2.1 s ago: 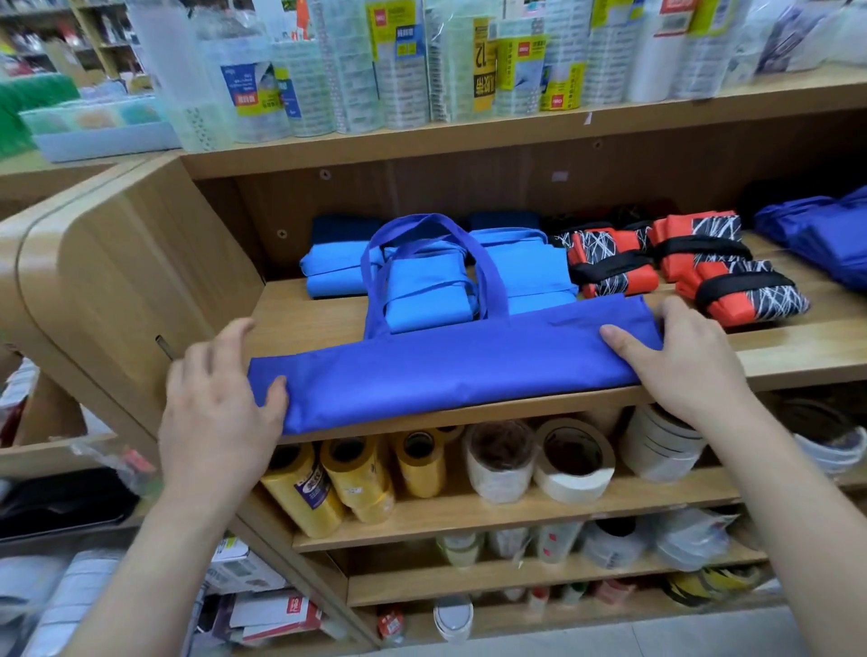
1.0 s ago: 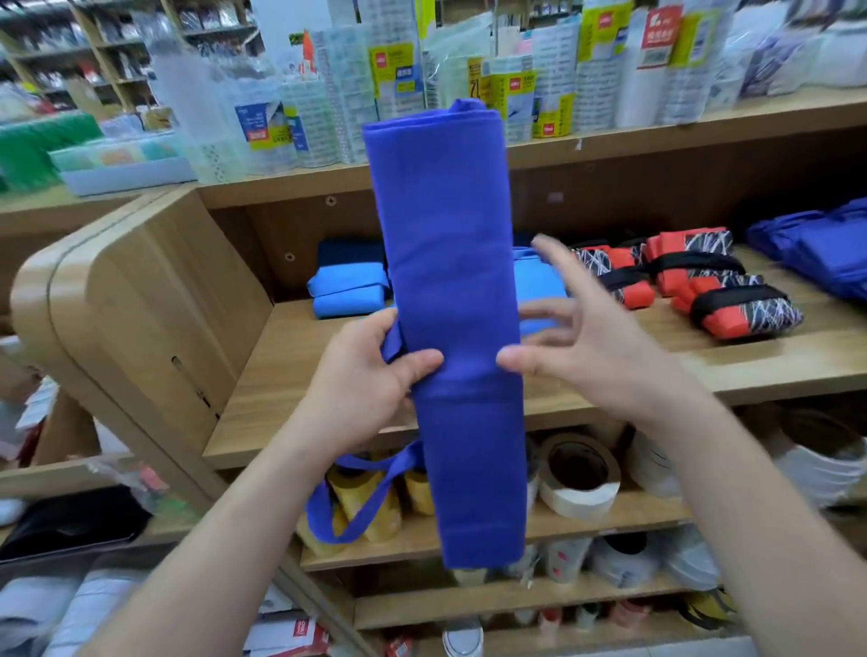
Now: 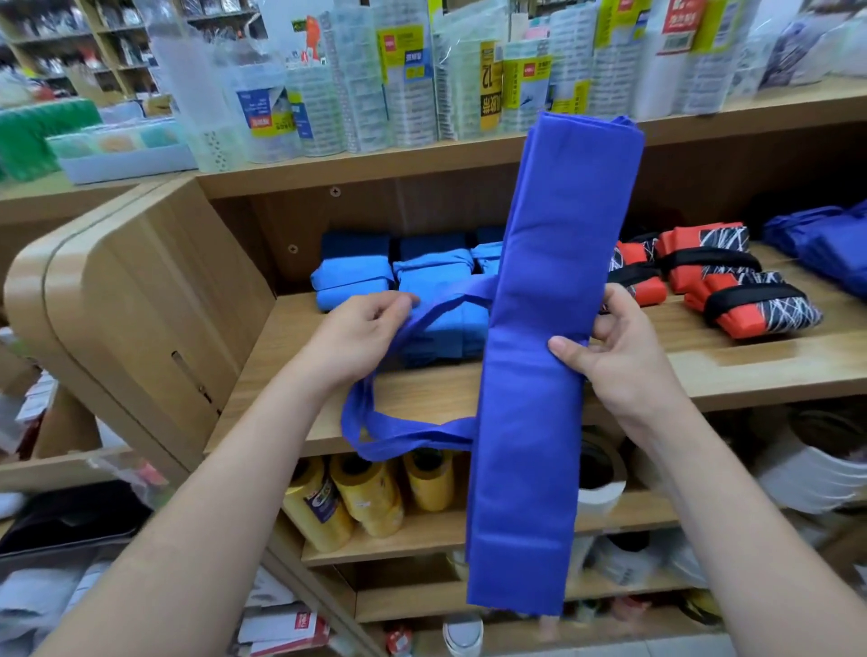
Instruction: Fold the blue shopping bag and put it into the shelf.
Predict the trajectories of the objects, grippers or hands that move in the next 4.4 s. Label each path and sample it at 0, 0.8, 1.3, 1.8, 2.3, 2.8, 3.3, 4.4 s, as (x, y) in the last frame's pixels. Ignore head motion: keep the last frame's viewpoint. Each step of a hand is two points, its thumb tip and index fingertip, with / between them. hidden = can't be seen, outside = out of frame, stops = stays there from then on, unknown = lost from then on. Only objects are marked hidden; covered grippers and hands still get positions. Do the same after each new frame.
dark blue fabric shopping bag: (539, 363) (454, 288) (504, 328) (501, 382) (515, 379) (487, 337) (487, 347) (511, 354)
left hand: (405, 300)/(421, 299) (455, 363)/(454, 383) (406, 347)/(430, 318) (481, 347)/(468, 323) (448, 421)/(492, 379) (477, 344)/(439, 316) (482, 320)/(484, 323) (469, 380)/(459, 380)
right hand: (547, 341)/(564, 301) (523, 369)/(522, 307) (514, 303)/(506, 290) (488, 299)/(511, 274) (519, 294)/(534, 274) (554, 251)/(517, 289) (536, 294)/(523, 297) (509, 370)/(529, 341)

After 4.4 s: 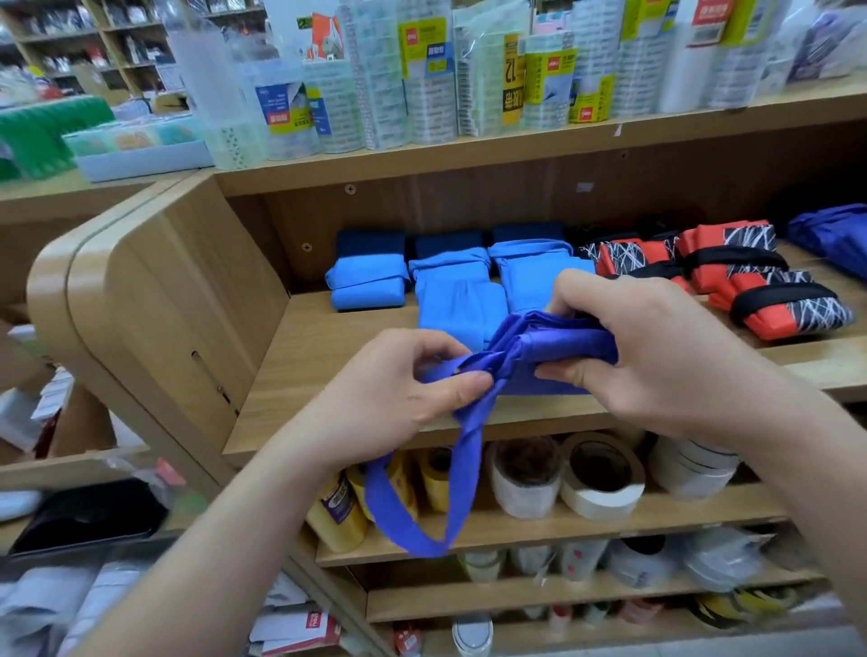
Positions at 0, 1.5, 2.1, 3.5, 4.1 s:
dark blue fabric shopping bag: (542, 355) (561, 378) (587, 422) (571, 396) (583, 406)
left hand: (499, 382)/(486, 382) (361, 270)/(421, 233) (418, 365)/(395, 248) (437, 308)/(460, 240) (500, 269)/(550, 251)
right hand: (539, 372)/(562, 342) (544, 366)/(502, 234) (551, 383)/(495, 393) (558, 393)/(538, 348) (587, 371)/(525, 320)

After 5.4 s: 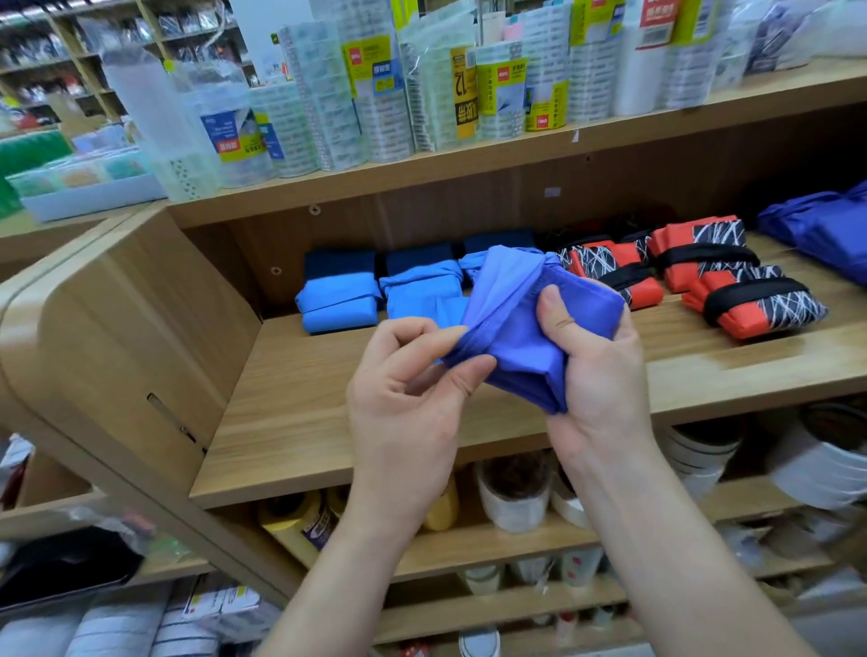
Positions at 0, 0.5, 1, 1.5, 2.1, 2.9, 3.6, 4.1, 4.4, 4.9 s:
dark blue fabric shopping bag: (531, 325) (599, 229) (538, 294) (505, 348) (472, 388) (588, 502) outside outside (801, 199) (761, 227)
left hand: (493, 359)/(473, 332) (567, 475)/(573, 485) (502, 350)/(497, 329) (481, 373)/(531, 303) (446, 328)/(432, 320) (560, 439)/(593, 426) outside/(865, 322) outside/(828, 184) (792, 306)/(768, 260) (766, 239)/(743, 217)
right hand: (537, 292)/(551, 277) (625, 198)/(655, 205) (573, 271)/(596, 274) (512, 302)/(512, 282) (443, 471)/(496, 283) (602, 453)/(606, 412) outside outside (835, 208)/(830, 188) (794, 254)/(777, 237)

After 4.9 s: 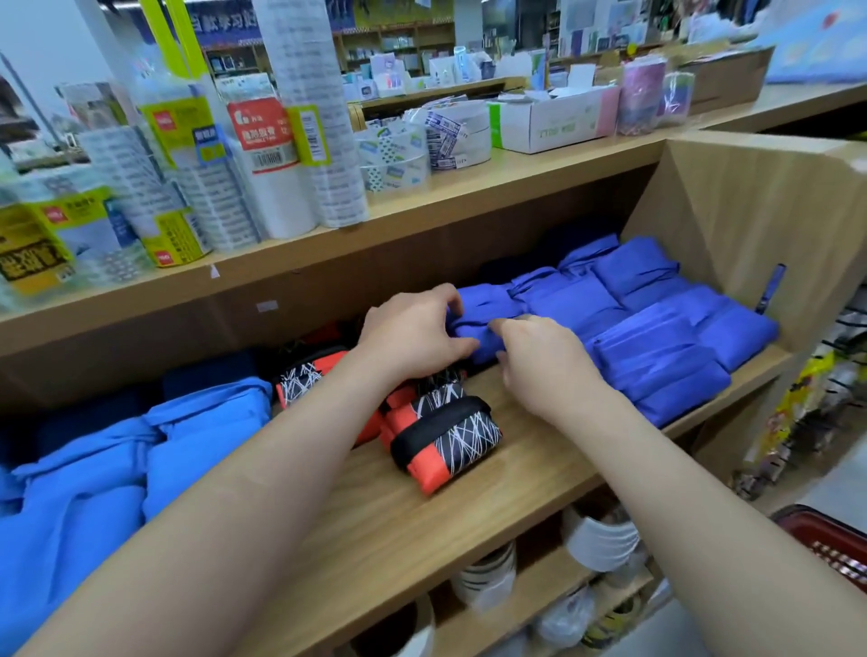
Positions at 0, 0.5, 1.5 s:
left hand: (479, 338)/(458, 315) (453, 332)/(437, 287) (473, 332)/(443, 300)
right hand: (507, 349)/(496, 328) (465, 353)/(473, 298) (578, 377)/(610, 298)

